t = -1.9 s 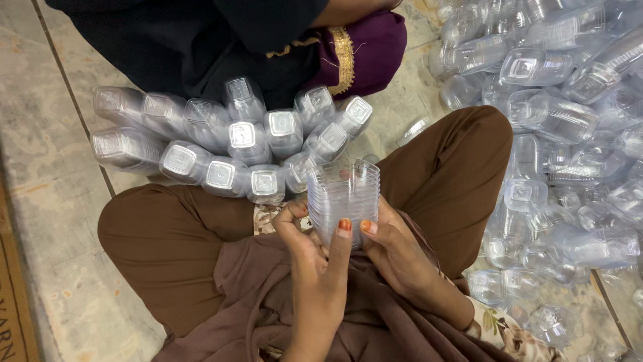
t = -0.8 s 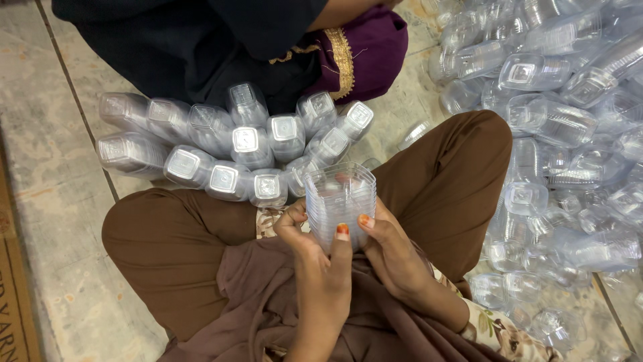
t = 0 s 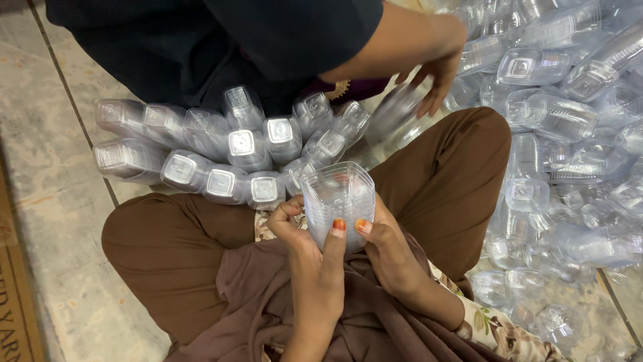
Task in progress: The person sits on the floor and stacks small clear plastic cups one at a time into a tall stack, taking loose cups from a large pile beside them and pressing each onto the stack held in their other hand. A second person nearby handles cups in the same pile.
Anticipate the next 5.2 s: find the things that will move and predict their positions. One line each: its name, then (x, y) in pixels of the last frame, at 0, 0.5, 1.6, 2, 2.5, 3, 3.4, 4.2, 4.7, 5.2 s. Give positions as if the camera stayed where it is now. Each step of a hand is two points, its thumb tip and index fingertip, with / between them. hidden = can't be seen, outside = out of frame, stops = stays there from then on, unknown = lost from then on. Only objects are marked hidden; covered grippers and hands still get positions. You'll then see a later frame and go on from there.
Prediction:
tall stack of clear plastic cups: (339, 205) (339, 204) (348, 205) (320, 220) (355, 234) (372, 237) (345, 253) (359, 235) (358, 224) (347, 278)
clear plastic cup: hidden hidden hidden hidden (522, 110) (385, 211) (354, 238) hidden hidden hidden
medium stack of clear plastic cups: hidden hidden hidden hidden hidden hidden hidden (551, 121) (439, 178) (402, 222)
left hand: (339, 223)/(302, 202) (338, 224)/(307, 204) (349, 214)/(326, 175) (296, 210)/(311, 187) (361, 233)/(347, 199) (387, 241)/(352, 196) (351, 251)/(334, 217) (367, 231)/(348, 195) (352, 212)/(364, 181) (342, 232)/(352, 217)
right hand: (363, 222)/(340, 185) (363, 222)/(343, 184) (373, 217)/(351, 183) (422, 197)/(420, 165) (509, 102)/(515, 98) (398, 228)/(388, 222) (348, 291)/(338, 242) (530, 113)/(537, 109) (450, 163)/(444, 144) (391, 192)/(381, 191)

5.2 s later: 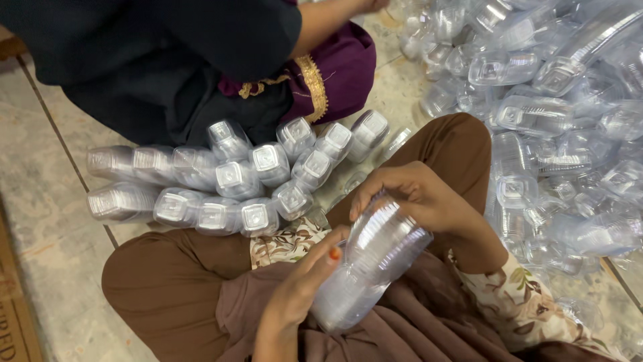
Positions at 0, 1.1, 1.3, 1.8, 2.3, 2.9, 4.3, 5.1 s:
tall stack of clear plastic cups: (345, 297) (359, 299) (361, 299) (363, 298) (366, 299) (369, 301) (366, 301) (373, 293)
medium stack of clear plastic cups: (388, 237) (391, 256) (392, 256) (395, 258) (396, 258) (396, 261) (393, 263) (389, 264)
left hand: (333, 251)/(344, 234) (350, 263)/(362, 237) (352, 261)/(365, 236) (356, 255)/(370, 232) (358, 259)/(367, 235) (360, 257)/(370, 235) (363, 251)/(367, 264) (365, 259)/(371, 230)
right hand: (374, 209)/(365, 209) (378, 234)/(363, 231) (378, 231)/(364, 228) (381, 234)/(366, 231) (382, 237)/(366, 234) (378, 243)/(365, 237) (378, 243)/(363, 241) (372, 250)/(357, 248)

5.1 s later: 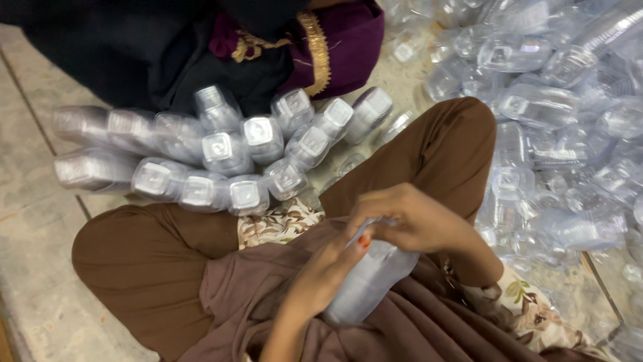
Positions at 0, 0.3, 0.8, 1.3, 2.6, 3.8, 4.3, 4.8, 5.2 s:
tall stack of clear plastic cups: (366, 280) (360, 309) (350, 296) (345, 281) (358, 269) stops
short stack of clear plastic cups: hidden hidden hidden (540, 190) (378, 209) (361, 210) (354, 209) stops
left hand: (361, 245)/(367, 215) (342, 283)/(356, 251) (335, 302)/(348, 263) (339, 292)/(340, 244) (353, 230)/(349, 201) (351, 215)/(348, 200) (347, 217)/(339, 199) stops
right hand: (368, 236)/(353, 233) (349, 282)/(342, 276) (350, 279)/(342, 273) (518, 186)/(556, 171) (382, 202)/(365, 183) (385, 209)/(385, 170) (372, 210)/(362, 175) stops

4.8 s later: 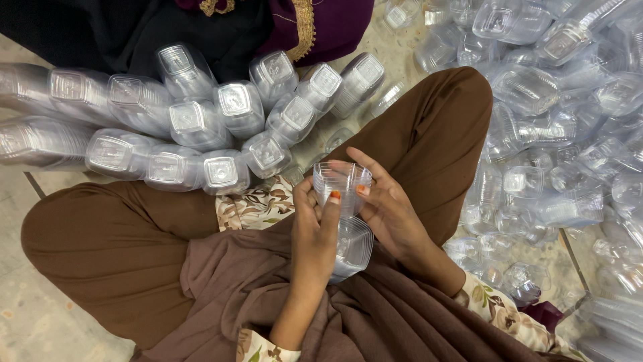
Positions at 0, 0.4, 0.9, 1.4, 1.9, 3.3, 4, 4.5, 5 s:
tall stack of clear plastic cups: (349, 248) (349, 248) (349, 248) (349, 248) (348, 239) (329, 242) (320, 249) (340, 203) (349, 224)
short stack of clear plastic cups: (341, 188) (341, 188) (341, 190) (339, 185) (345, 191) (324, 208) hidden hidden hidden
left hand: (336, 198)/(322, 178) (336, 197)/(322, 178) (333, 196)/(324, 177) (331, 199)/(316, 169) (351, 207)/(323, 162) (326, 208)/(322, 184) (328, 276)/(290, 216) (324, 229)/(299, 177) (348, 254)/(328, 212)
right hand: (361, 189)/(348, 152) (362, 187)/(346, 152) (358, 194)/(346, 153) (351, 207)/(341, 187) (378, 196)/(371, 194) (336, 267)/(325, 219) (332, 273)/(321, 263) (395, 208)/(381, 128) (377, 217)/(376, 168)

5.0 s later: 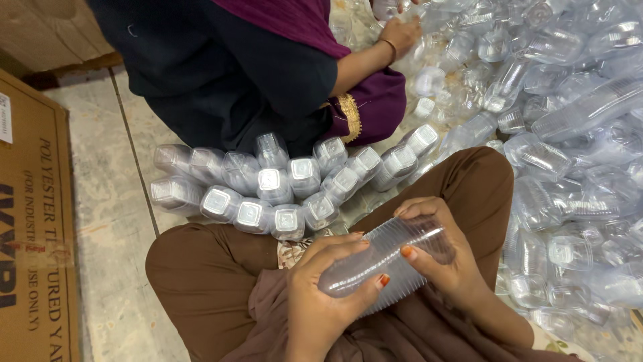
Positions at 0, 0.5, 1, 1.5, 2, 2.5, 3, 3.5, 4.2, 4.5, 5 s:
tall stack of clear plastic cups: (384, 261) (337, 248) (116, 233) (95, 219) (135, 185) (158, 172) (167, 173) stops
few nested clear plastic cups: hidden hidden hidden hidden hidden hidden hidden (591, 227) (382, 224) (376, 226) (356, 239)
left hand: (381, 282)/(366, 248) (323, 288)/(264, 239) (144, 234)/(67, 226) (120, 215)/(51, 201) (157, 165)/(105, 170) (109, 151)/(130, 146) (121, 181)/(102, 176) (336, 233)/(334, 220) (401, 233)/(381, 189) (403, 237)/(371, 189) (378, 242)/(362, 207)
right hand: (406, 255)/(405, 218) (377, 247)/(373, 199) (389, 245)/(397, 197) (394, 241)/(410, 196) (416, 228)/(435, 193) (477, 197)/(499, 182) (531, 192)/(595, 180) (552, 216)/(593, 205) (433, 255)/(438, 219) (398, 253)/(394, 246) (518, 172)/(534, 161)

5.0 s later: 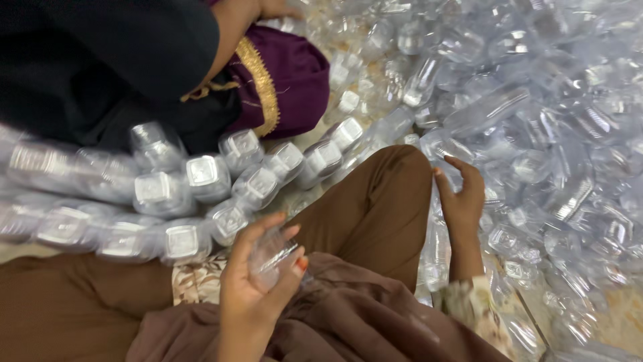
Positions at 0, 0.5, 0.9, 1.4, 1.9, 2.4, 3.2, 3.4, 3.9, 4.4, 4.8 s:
few nested clear plastic cups: (275, 261) (294, 264) (283, 254) (279, 249) (285, 231) (301, 254) (293, 261) (306, 271) (282, 258) (292, 255) (290, 244)
clear plastic cup: hidden hidden hidden (375, 112) (354, 188) (329, 247) (310, 257) hidden hidden hidden hidden
clear plastic cup: hidden hidden hidden hidden hidden hidden hidden hidden hidden (369, 82) (370, 56)
left hand: (301, 263)/(281, 220) (313, 269)/(296, 230) (301, 254)/(282, 218) (295, 246)/(275, 210) (317, 242)/(287, 195) (333, 273)/(307, 212) (328, 280)/(298, 213) (337, 288)/(315, 223) (290, 264)/(278, 220) (308, 266)/(284, 227) (305, 250)/(276, 205)
right hand: (435, 169)/(448, 158) (370, 102)/(369, 82) (377, 107)/(376, 104) (360, 111)/(356, 106) (366, 203)/(372, 184) (337, 280)/(335, 253) (339, 278)/(319, 267) (353, 309)/(313, 271) (394, 42)/(397, 40) (364, 84)/(361, 81) (371, 63)/(377, 41)

